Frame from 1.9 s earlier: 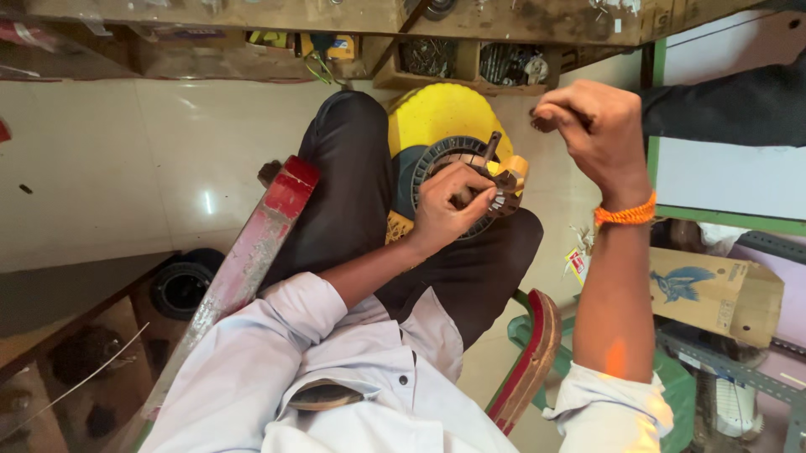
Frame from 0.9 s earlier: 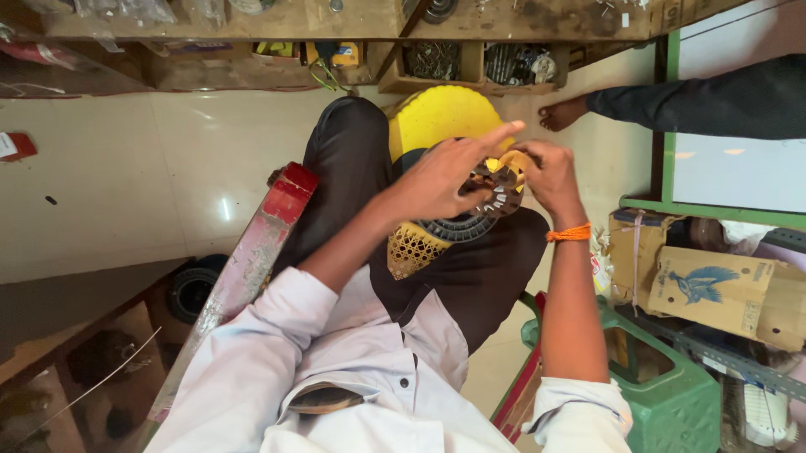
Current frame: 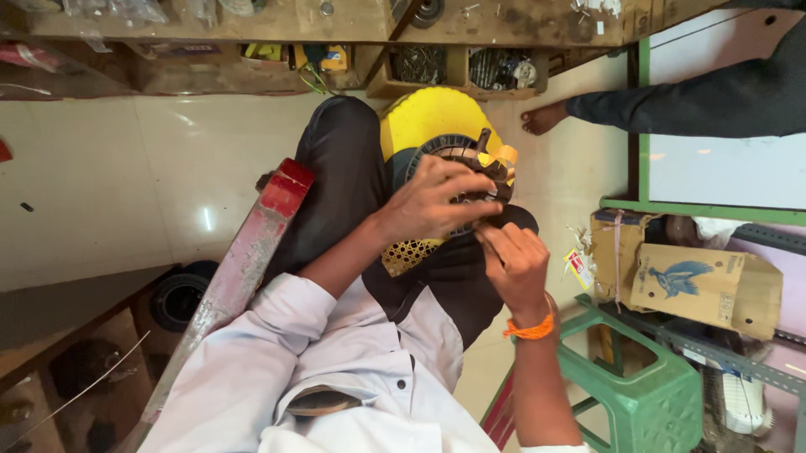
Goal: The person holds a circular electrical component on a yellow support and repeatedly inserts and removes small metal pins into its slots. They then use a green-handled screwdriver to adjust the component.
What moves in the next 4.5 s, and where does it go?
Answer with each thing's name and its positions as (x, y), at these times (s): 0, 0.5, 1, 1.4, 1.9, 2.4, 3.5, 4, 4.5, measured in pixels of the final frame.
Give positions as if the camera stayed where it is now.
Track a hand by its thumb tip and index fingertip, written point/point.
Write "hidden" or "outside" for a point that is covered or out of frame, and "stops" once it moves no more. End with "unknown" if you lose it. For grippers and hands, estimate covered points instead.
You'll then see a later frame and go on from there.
left hand: (471, 216)/(487, 205) (476, 185)/(469, 183) (481, 195)/(504, 126) (478, 192)/(502, 125) (479, 193)/(500, 109) (473, 218)/(493, 203) (478, 185)/(486, 149) (479, 193)/(501, 110) (467, 190)/(490, 143)
right hand: (476, 233)/(475, 228) (528, 130)/(529, 124) (518, 163)/(514, 157) (508, 201)/(508, 196) (519, 195)/(514, 186) (477, 233)/(475, 226) (513, 127)/(509, 125) (540, 169)/(533, 168) (469, 224)/(465, 213)

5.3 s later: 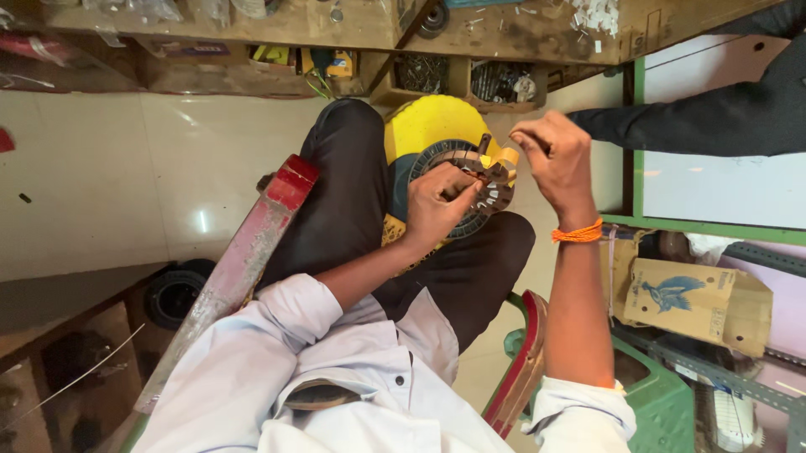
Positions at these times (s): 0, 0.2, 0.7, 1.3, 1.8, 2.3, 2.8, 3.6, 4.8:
round slotted motor stator with shaft and yellow tape: (486, 185) (487, 184) (483, 185) (463, 184) (444, 176) (443, 171) (447, 172) (475, 189) (473, 186)
left hand: (479, 185)/(472, 183) (472, 189)/(474, 175) (476, 194)/(499, 111) (468, 192)/(487, 143) (435, 184)/(453, 141) (438, 175)/(447, 144) (436, 197)/(456, 188) (476, 210)/(476, 204) (467, 197)/(493, 134)
right hand: (518, 133)/(519, 128) (495, 155)/(498, 149) (530, 182)/(529, 180) (468, 225)/(468, 213) (448, 218)/(441, 200) (441, 207)/(440, 192) (442, 209)/(440, 194) (525, 197)/(528, 188) (520, 176)/(517, 176)

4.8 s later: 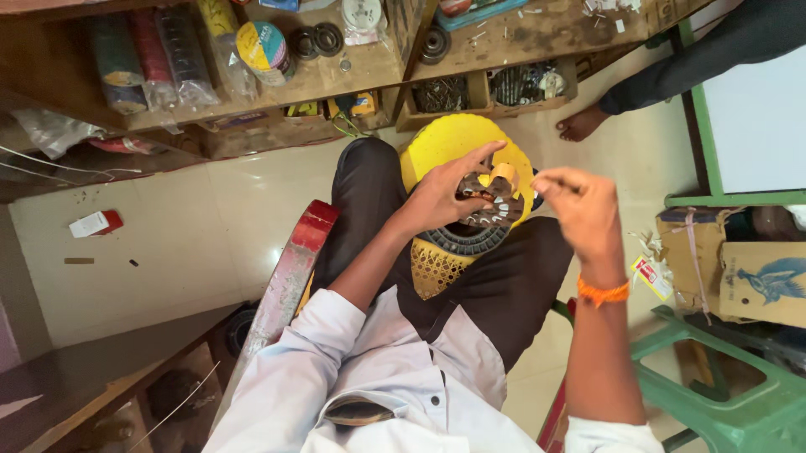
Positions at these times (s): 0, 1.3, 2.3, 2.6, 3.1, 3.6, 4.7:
left hand: (487, 208)/(501, 144) (486, 204)/(482, 199) (493, 206)/(503, 159) (491, 206)/(498, 155) (490, 218)/(489, 188) (497, 204)/(483, 169) (494, 212)/(499, 137)
right hand: (540, 179)/(538, 179) (532, 124)/(533, 119) (547, 200)/(547, 199) (481, 245)/(481, 236) (505, 246)/(498, 238) (516, 137)/(516, 131) (550, 197)/(546, 198)

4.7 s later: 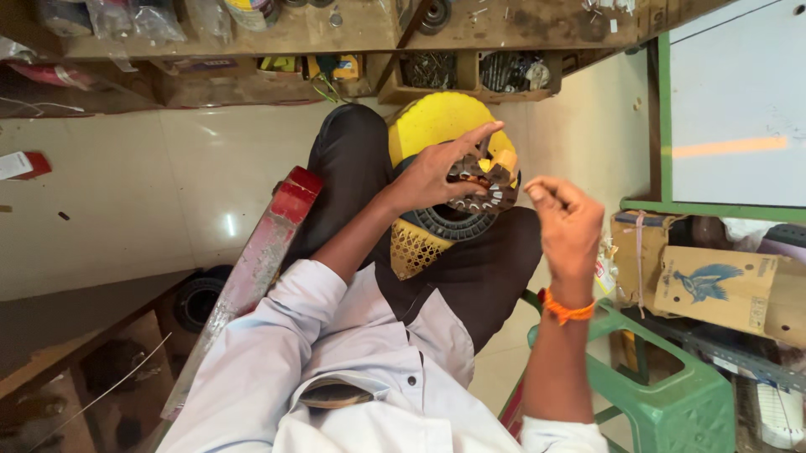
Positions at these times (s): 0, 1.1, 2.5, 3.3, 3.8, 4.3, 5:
left hand: (481, 199)/(498, 122) (476, 200)/(469, 195) (482, 193)/(498, 129) (480, 236)/(482, 219) (476, 189)/(467, 185) (477, 187)/(478, 169) (481, 187)/(498, 142)
right hand: (539, 190)/(535, 190) (510, 202)/(505, 194) (546, 176)/(544, 174) (493, 240)/(495, 237) (504, 142)/(511, 136) (505, 149)/(499, 139) (485, 211)/(487, 204)

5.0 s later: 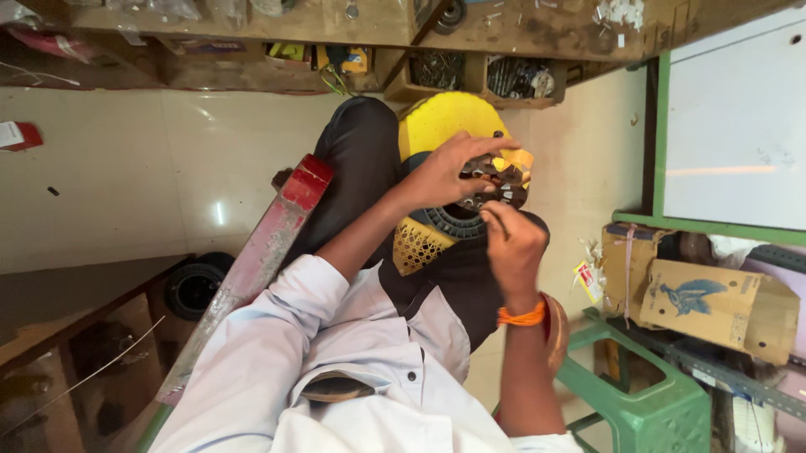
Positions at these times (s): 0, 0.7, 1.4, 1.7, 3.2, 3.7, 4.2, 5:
left hand: (489, 189)/(510, 146) (490, 202)/(479, 201) (490, 186)/(509, 144) (490, 192)/(518, 133) (489, 189)/(504, 148) (490, 221)/(492, 213) (488, 193)/(485, 191) (491, 192)/(508, 150)
right hand: (492, 213)/(494, 206) (554, 215)/(551, 209) (517, 154)/(512, 150) (548, 175)/(545, 174) (479, 230)/(480, 221) (504, 254)/(495, 237) (538, 128)/(528, 121) (555, 171)/(552, 168)

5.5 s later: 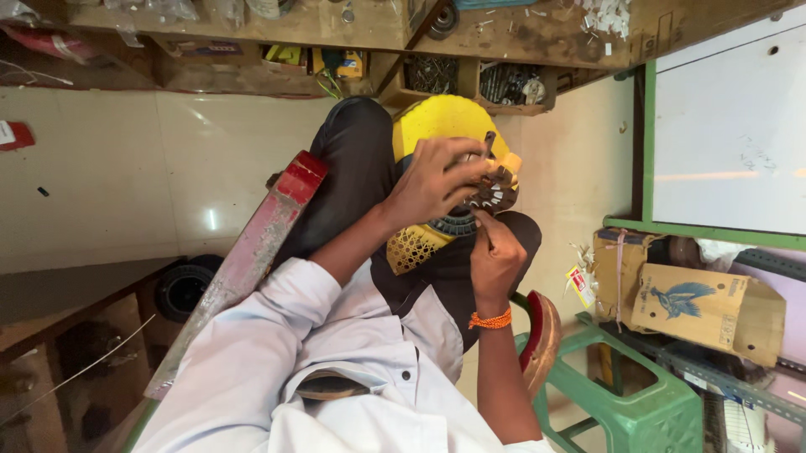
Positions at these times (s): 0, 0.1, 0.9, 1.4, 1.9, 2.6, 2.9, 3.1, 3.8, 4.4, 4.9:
left hand: (471, 193)/(488, 165) (470, 209)/(488, 199) (479, 188)/(477, 182) (481, 190)/(507, 137) (481, 187)/(497, 146) (481, 197)/(478, 192) (478, 186)/(474, 185) (478, 186)/(477, 176) (484, 190)/(501, 145) (482, 197)/(487, 176) (480, 185)/(490, 153)
right hand: (478, 224)/(476, 209) (480, 227)/(478, 213) (523, 128)/(519, 123) (522, 148)/(519, 147) (487, 218)/(485, 208) (525, 184)/(529, 174) (523, 128)/(524, 122) (513, 143)/(512, 135) (508, 202)/(510, 197) (511, 231)/(510, 220) (517, 132)/(519, 127)

